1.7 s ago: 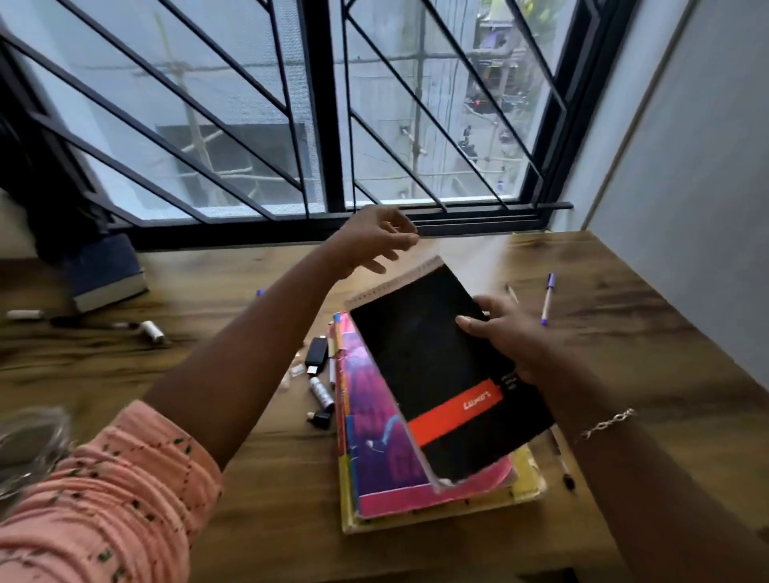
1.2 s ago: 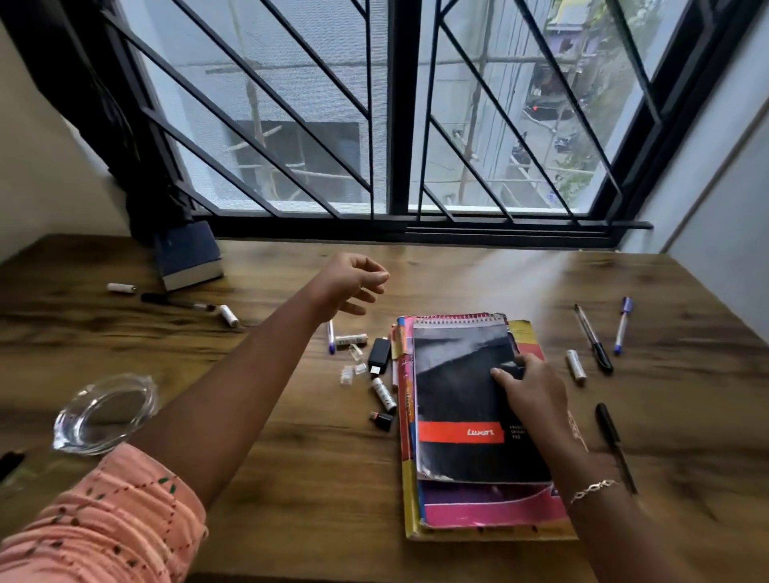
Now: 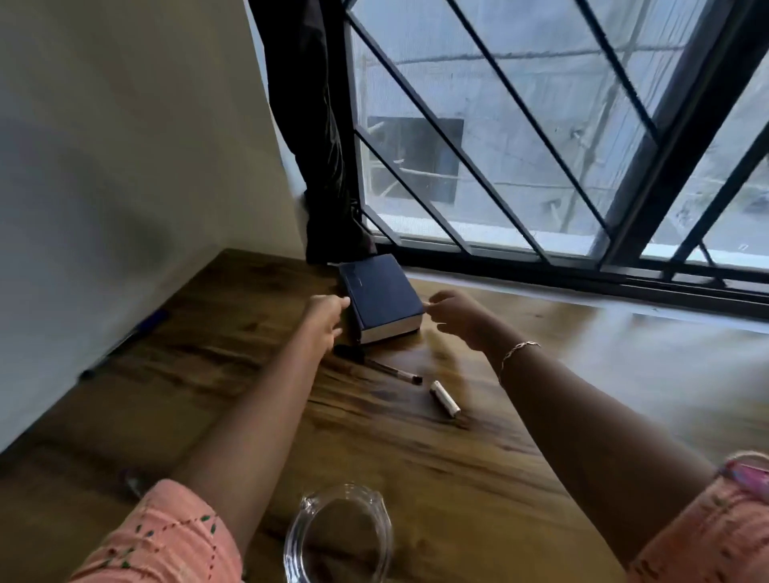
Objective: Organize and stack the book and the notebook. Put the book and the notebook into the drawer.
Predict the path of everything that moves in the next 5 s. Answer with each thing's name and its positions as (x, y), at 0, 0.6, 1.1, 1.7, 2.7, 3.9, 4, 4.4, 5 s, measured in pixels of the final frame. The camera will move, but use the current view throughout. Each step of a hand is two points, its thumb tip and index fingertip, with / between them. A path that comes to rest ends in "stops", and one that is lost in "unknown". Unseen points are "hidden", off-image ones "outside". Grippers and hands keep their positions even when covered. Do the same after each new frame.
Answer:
thick dark blue book: (381, 297) (385, 291) (430, 268) outside outside outside stops
left hand: (350, 304)/(342, 303) (380, 291)/(375, 299) (422, 268)/(413, 273) outside/(747, 421) outside outside outside outside outside
right hand: (421, 308)/(422, 311) (398, 286)/(408, 288) (462, 271)/(466, 275) outside outside outside outside outside outside

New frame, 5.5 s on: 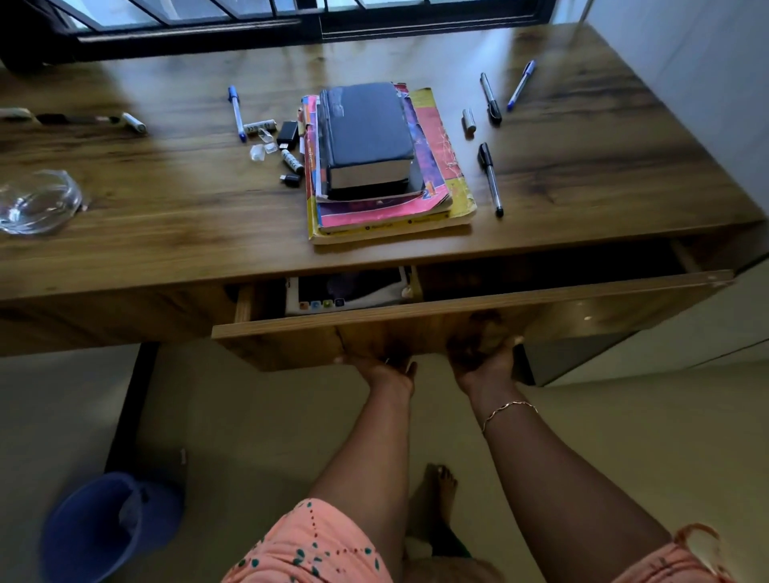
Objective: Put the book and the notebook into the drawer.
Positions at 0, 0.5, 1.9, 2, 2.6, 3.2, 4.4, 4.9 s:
black spiral notepad with orange stripe: (373, 192) (373, 192) (373, 192) (373, 192) (373, 192) (383, 198) (470, 178) (707, 341)
thick dark blue book: (367, 132) (367, 132) (367, 132) (367, 132) (367, 132) (374, 132) (467, 86) (739, 260)
stack of pink and yellow notebooks: (390, 202) (390, 202) (390, 202) (390, 202) (390, 202) (393, 206) (504, 189) outside
wooden desk drawer: (469, 322) (477, 364) (481, 369) stops
left hand: (337, 352)/(372, 342) (351, 430)/(386, 403) (307, 405)/(261, 390) (306, 377)/(258, 360) (311, 155)/(296, 183) (317, 119)/(324, 174) (423, 87)/(408, 127) (702, 274)/(630, 311)
right hand: (514, 329)/(476, 322) (542, 407)/(498, 396) (453, 499)/(440, 478) (475, 446)/(458, 414) (453, 171)/(454, 173) (434, 131)/(451, 157) (563, 131)/(554, 145) unknown

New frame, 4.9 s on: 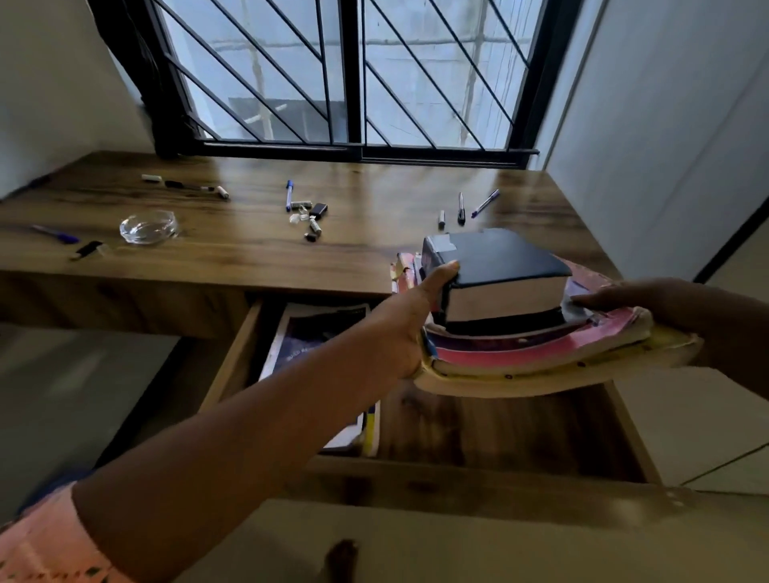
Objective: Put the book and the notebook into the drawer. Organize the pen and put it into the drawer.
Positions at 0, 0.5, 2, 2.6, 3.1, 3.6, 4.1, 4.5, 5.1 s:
black spiral notepad with orange stripe: (505, 328) (466, 400) (433, 327) hidden hidden hidden hidden hidden hidden
thick dark blue book: (495, 272) (463, 355) (434, 363) (434, 363) hidden hidden hidden hidden hidden
stack of pink and yellow notebooks: (529, 343) (487, 411) (479, 391) (479, 391) hidden hidden hidden hidden hidden
wooden desk drawer: (433, 445) (433, 445) (423, 454) (424, 397) (423, 357) (424, 335) (422, 327) (406, 317) hidden
left hand: (464, 269)/(458, 303) (440, 343)/(405, 369) (445, 483)/(445, 400) (431, 375)/(433, 320) (399, 335)/(398, 277) (395, 308)/(395, 291) (404, 309)/(399, 289) (387, 274)/(389, 260) (428, 223)/(425, 214)

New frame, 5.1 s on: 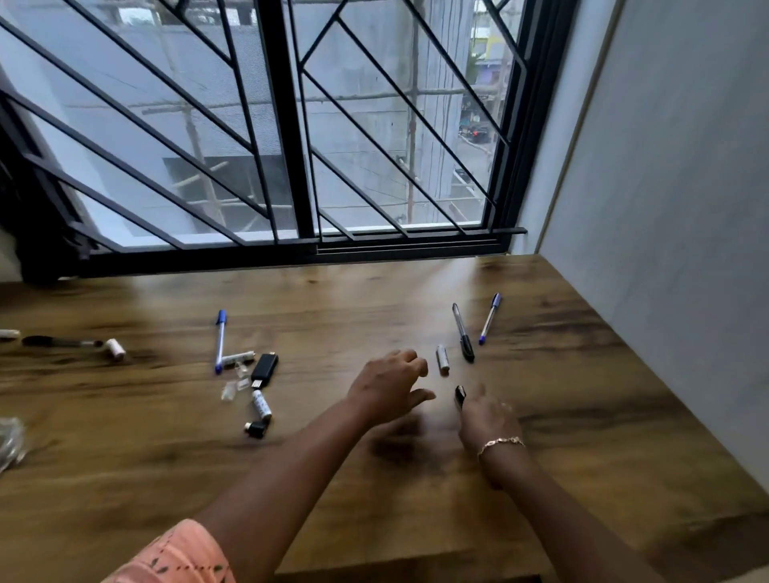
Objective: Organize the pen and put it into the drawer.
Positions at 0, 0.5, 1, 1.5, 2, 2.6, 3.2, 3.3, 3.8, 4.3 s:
black-capped pen: (463, 400) (518, 299) (490, 290) (463, 323) (450, 300) (309, 293) (248, 300) (245, 299) (235, 297) (250, 293)
purple-blue capped pen: (490, 317) (490, 317) (487, 292) (460, 328) (452, 301) (321, 299) (281, 308) (279, 309) (275, 310) (301, 312)
black-capped pen: (463, 332) (463, 332) (463, 332) (462, 336) (451, 307) (317, 302) (275, 307) (272, 307) (269, 307) (296, 306)
blue-capped pen: (220, 340) (220, 340) (220, 340) (220, 340) (220, 340) (220, 340) (226, 342) (227, 342) (246, 312) (309, 317)
left hand: (435, 388)/(426, 365) (465, 338)/(458, 323) (448, 321)/(440, 310) (437, 315)/(430, 308) (395, 316)/(389, 309) (244, 317)/(238, 320) (211, 325)/(205, 335) (224, 323)/(212, 333) (238, 307)/(237, 319) (301, 314)/(296, 323)
right hand: (469, 406)/(475, 388) (497, 310)/(512, 311) (486, 294)/(498, 297) (468, 334)/(450, 327) (465, 313)/(452, 306) (313, 319)/(316, 317) (276, 316)/(270, 317) (273, 316)/(268, 316) (266, 312)/(257, 310) (299, 306)/(291, 305)

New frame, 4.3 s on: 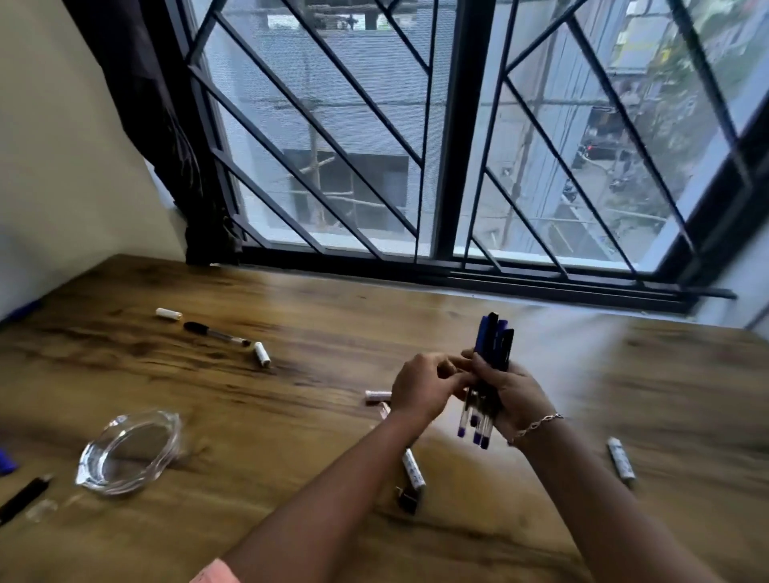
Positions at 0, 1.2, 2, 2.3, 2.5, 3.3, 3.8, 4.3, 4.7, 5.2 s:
black-capped pen: (495, 382) outside outside stops
purple-blue capped pen: (489, 379) outside outside stops
black-capped pen: (484, 370) outside outside stops
blue-capped pen: (475, 373) outside outside stops
black-capped pen: (216, 333) (216, 333) (216, 333) (216, 333) (216, 333) (216, 333) (208, 343) (193, 317) (150, 317) (121, 316)
blue-capped pen: (5, 462) (5, 462) (5, 462) (5, 462) (5, 462) (5, 462) outside outside (26, 378) (51, 336)
blue-capped pen: (18, 314) (18, 314) (18, 314) (18, 314) (18, 314) (18, 314) (18, 314) (18, 314) (18, 314) outside
left hand: (475, 372)/(463, 379) outside/(711, 576) outside/(642, 501) (543, 518)/(500, 445) (417, 465)/(389, 413) outside/(41, 375) outside/(17, 426) (50, 431)/(35, 423) (48, 376)/(54, 367) (5, 309)/(17, 307)
right hand: (473, 362)/(466, 361) outside/(725, 556) outside/(685, 497) (549, 517)/(554, 447) (438, 481)/(441, 420) (196, 336)/(196, 320) (196, 341)/(202, 332) (190, 328)/(184, 315) (138, 323)/(136, 313) (104, 318)/(105, 314)

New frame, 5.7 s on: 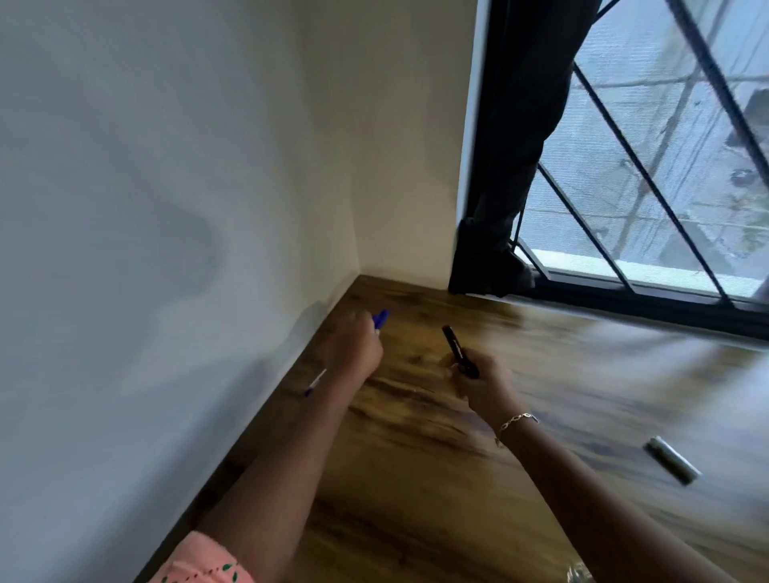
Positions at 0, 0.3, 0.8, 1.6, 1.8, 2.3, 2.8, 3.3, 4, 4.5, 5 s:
black-capped pen: (464, 361) (540, 367) outside outside outside outside outside outside outside outside outside
blue-capped pen: (471, 360) (485, 331) outside outside outside outside outside outside outside outside outside
blue-capped pen: (348, 352) (489, 364) outside outside outside outside outside outside outside outside outside
left hand: (373, 326)/(366, 320) (510, 340)/(510, 334) outside outside outside outside outside outside outside outside unknown
right hand: (449, 370)/(440, 369) (527, 350)/(514, 337) outside outside outside outside outside outside outside outside unknown

